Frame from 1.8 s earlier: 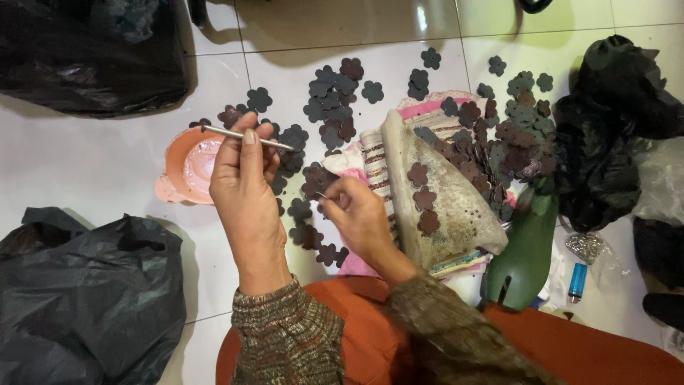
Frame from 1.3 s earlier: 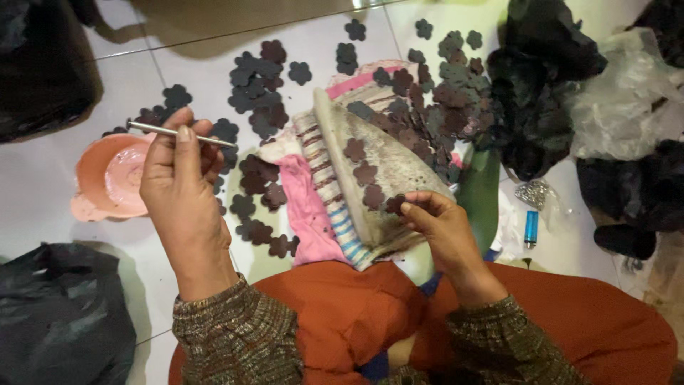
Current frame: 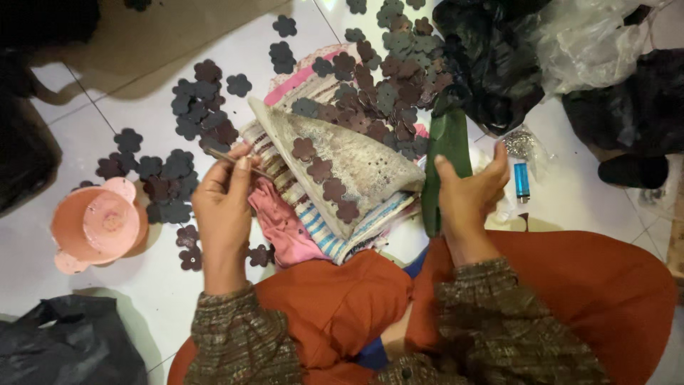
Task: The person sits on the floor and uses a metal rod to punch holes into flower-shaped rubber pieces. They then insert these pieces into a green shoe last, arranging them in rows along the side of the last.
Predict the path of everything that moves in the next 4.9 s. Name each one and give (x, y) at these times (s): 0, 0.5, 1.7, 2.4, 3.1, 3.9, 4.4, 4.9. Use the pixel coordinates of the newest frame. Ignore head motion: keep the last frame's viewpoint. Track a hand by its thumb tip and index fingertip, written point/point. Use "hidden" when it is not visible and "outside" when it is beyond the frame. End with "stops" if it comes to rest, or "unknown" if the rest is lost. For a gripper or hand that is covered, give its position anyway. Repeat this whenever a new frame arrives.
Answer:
metal punch rod: (237, 163) (284, 147) (285, 138) (303, 131) (306, 131) (299, 135) (296, 138) (293, 137)
green shoe last: (447, 163) (436, 153) (379, 136) (380, 139) (421, 72) (403, 91) (354, 125) (344, 136)
left hand: (244, 160)/(247, 148) (303, 148)/(294, 131) (297, 139)/(294, 129) (311, 137)/(310, 129) (309, 141)/(308, 126) (306, 140)/(300, 128) (300, 139)/(294, 124) (302, 144)/(301, 136)
right hand: (438, 160)/(499, 145) (430, 181)/(464, 160) (360, 179)/(422, 135) (363, 197)/(423, 133) (413, 203)/(468, 104) (393, 233)/(425, 139) (375, 235)/(407, 129) (369, 239)/(391, 133)

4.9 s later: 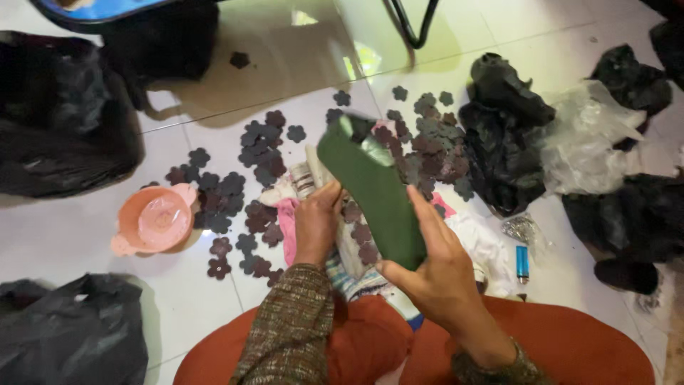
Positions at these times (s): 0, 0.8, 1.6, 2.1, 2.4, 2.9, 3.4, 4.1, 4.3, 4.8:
metal punch rod: (337, 183) (334, 181) (341, 203) (352, 206) (353, 205) (365, 210) (365, 209) (366, 209) (366, 209) (360, 207)
green shoe last: (373, 192) (382, 220) (409, 209) (411, 207) (410, 207) (416, 207) (394, 233) (401, 226) (510, 198) (417, 228)
left hand: (343, 190)/(343, 184) (341, 186)/(340, 176) (351, 203)/(351, 194) (359, 209)/(359, 199) (361, 210)/(361, 204) (366, 214)/(364, 206) (357, 220)/(360, 220) (358, 215)/(361, 221) (367, 214)/(368, 203) (365, 210)/(363, 202)
right hand: (386, 272)/(418, 194) (389, 277)/(409, 212) (404, 264)/(433, 216) (403, 261)/(437, 210) (403, 262)/(436, 213) (418, 275)/(450, 211) (407, 304)/(428, 231) (417, 308)/(447, 230) (418, 313)/(457, 247) (424, 298)/(450, 224)

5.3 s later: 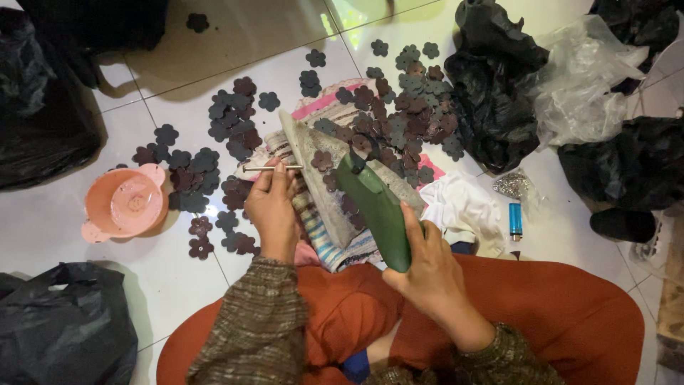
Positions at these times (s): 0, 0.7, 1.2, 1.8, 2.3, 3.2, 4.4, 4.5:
metal punch rod: (273, 168) (346, 193) (351, 193) (362, 193) hidden hidden (362, 214) (362, 215)
green shoe last: (376, 212) (409, 188) (407, 186) (552, 153) (404, 207) (389, 218) (449, 210) (448, 214)
left hand: (278, 159)/(283, 152) (355, 198)/(356, 188) (360, 200)/(358, 194) (361, 207)/(361, 199) (354, 208)/(361, 200) (354, 208)/(357, 205) (369, 222)/(369, 213) (368, 221)/(369, 213)
right hand: (388, 275)/(405, 199) (401, 251)/(431, 190) (398, 250)/(433, 190) (440, 289)/(454, 283) (416, 298)/(446, 208) (403, 292)/(427, 213) (446, 270)/(458, 223) (445, 270)/(456, 228)

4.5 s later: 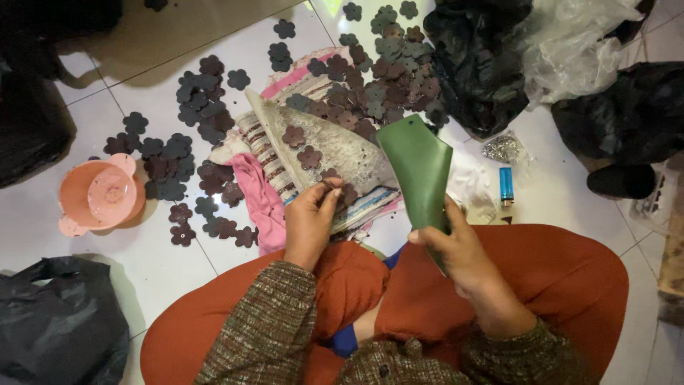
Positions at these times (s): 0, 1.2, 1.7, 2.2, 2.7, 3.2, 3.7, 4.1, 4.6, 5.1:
metal punch rod: (330, 186) (354, 189) hidden hidden hidden (332, 186) (331, 187) (244, 164) (190, 147) (168, 120)
green shoe last: (419, 179) (401, 181) (378, 218) (511, 180) (524, 187) (423, 145) stops
brown rubber flower: (329, 175) (329, 175) (329, 175) (329, 175) (329, 175) (329, 175) (329, 175) (329, 175) (325, 172) (303, 148)
brown rubber flower: (347, 194) (347, 194) (347, 194) (347, 194) (347, 194) (347, 194) (354, 189) (353, 190) (331, 175) (308, 150)
left hand: (337, 192)/(338, 184) (343, 198)/(352, 181) (343, 203)/(343, 204) (340, 196)/(348, 183) (343, 196)/(348, 183) (341, 190)/(340, 180) (339, 194)/(340, 190) (249, 162)/(255, 148) (191, 143)/(187, 127) (166, 116)/(165, 103)
right hand: (416, 235)/(430, 192) (406, 254)/(428, 189) (398, 290)/(417, 212) (414, 298)/(397, 281) (405, 294)/(419, 227) (402, 201)/(457, 157) (356, 193)/(362, 173) (359, 191)/(365, 171) (321, 182)/(322, 157) (289, 162)/(289, 134)

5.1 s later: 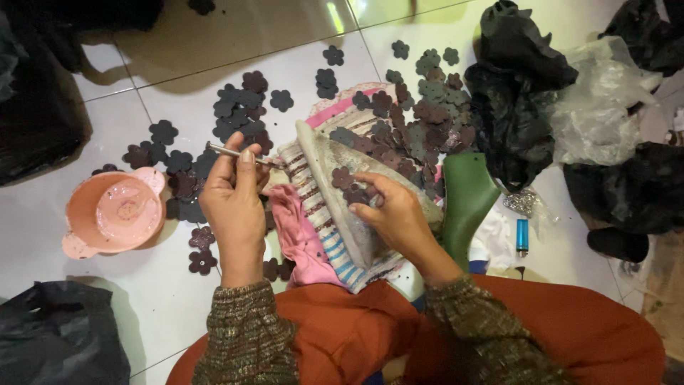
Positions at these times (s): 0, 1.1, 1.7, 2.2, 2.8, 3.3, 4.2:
metal punch rod: (244, 156) (45, 178) (4, 195) (65, 162) (70, 160) (33, 169) (63, 164)
brown rubber flower: (342, 178) (372, 169) (237, 194) hidden hidden hidden hidden
brown rubber flower: (356, 195) (370, 169) (235, 194) hidden hidden hidden hidden
brown rubber flower: (367, 195) (361, 170) (220, 195) hidden hidden hidden hidden
brown rubber flower: (369, 196) (359, 170) (219, 195) hidden hidden hidden hidden
bunch of dark rubber flowers: (242, 111) (242, 111) (242, 111) (229, 110) (174, 191) (170, 270) (170, 270)
left hand: (246, 153)/(240, 136) (27, 180)/(29, 150) outside (53, 157)/(52, 137) (70, 156)/(68, 136) (23, 167)/(17, 143) (53, 159)/(51, 137)
right hand: (357, 212)/(361, 182) (344, 181)/(357, 164) (210, 207)/(205, 185) (216, 147)/(212, 79) (179, 209)/(140, 185) (244, 188)/(233, 156) (257, 193)/(256, 165)

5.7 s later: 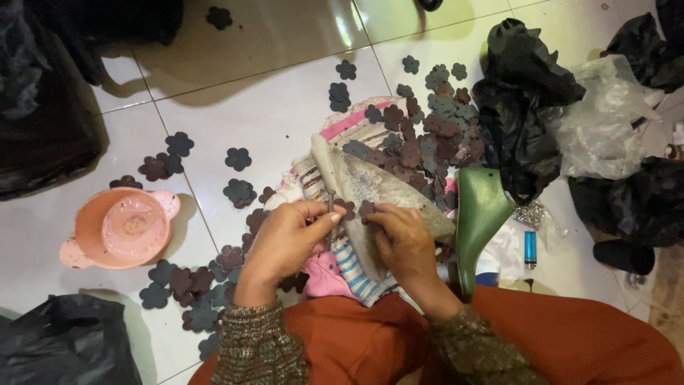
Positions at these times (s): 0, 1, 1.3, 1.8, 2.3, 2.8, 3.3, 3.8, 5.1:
metal punch rod: (330, 207) (220, 173) (115, 189) (158, 180) (265, 191) (299, 211) (295, 206) (319, 221) (341, 217)
brown rubber flower: (343, 210) (365, 210) (365, 210) (365, 210) hidden hidden hidden hidden hidden
brown rubber flower: (368, 211) (377, 236) (372, 236) (363, 234) hidden hidden hidden hidden hidden
brown rubber flower: hidden hidden hidden (248, 224) (288, 219) (324, 230) (349, 228) (343, 244) (364, 224)
dark grey rubber flower: hidden hidden hidden (248, 222) (287, 215) (322, 226) (319, 216) (338, 233) (354, 221)
left hand: (336, 219)/(344, 217) (219, 167)/(222, 153) (109, 185)/(114, 163) (148, 170)/(157, 152) (269, 195)/(279, 202) (311, 217)/(314, 234) (309, 206)/(313, 217) (336, 225)/(337, 226) (359, 234)/(354, 217)
right hand: (378, 227)/(373, 215) (386, 235)/(386, 225) (338, 236)/(342, 223) (248, 235)/(245, 212) (305, 222)/(309, 213) (342, 239)/(343, 216) (368, 239)/(367, 221) (362, 246)/(363, 227) (374, 239)/(371, 223)

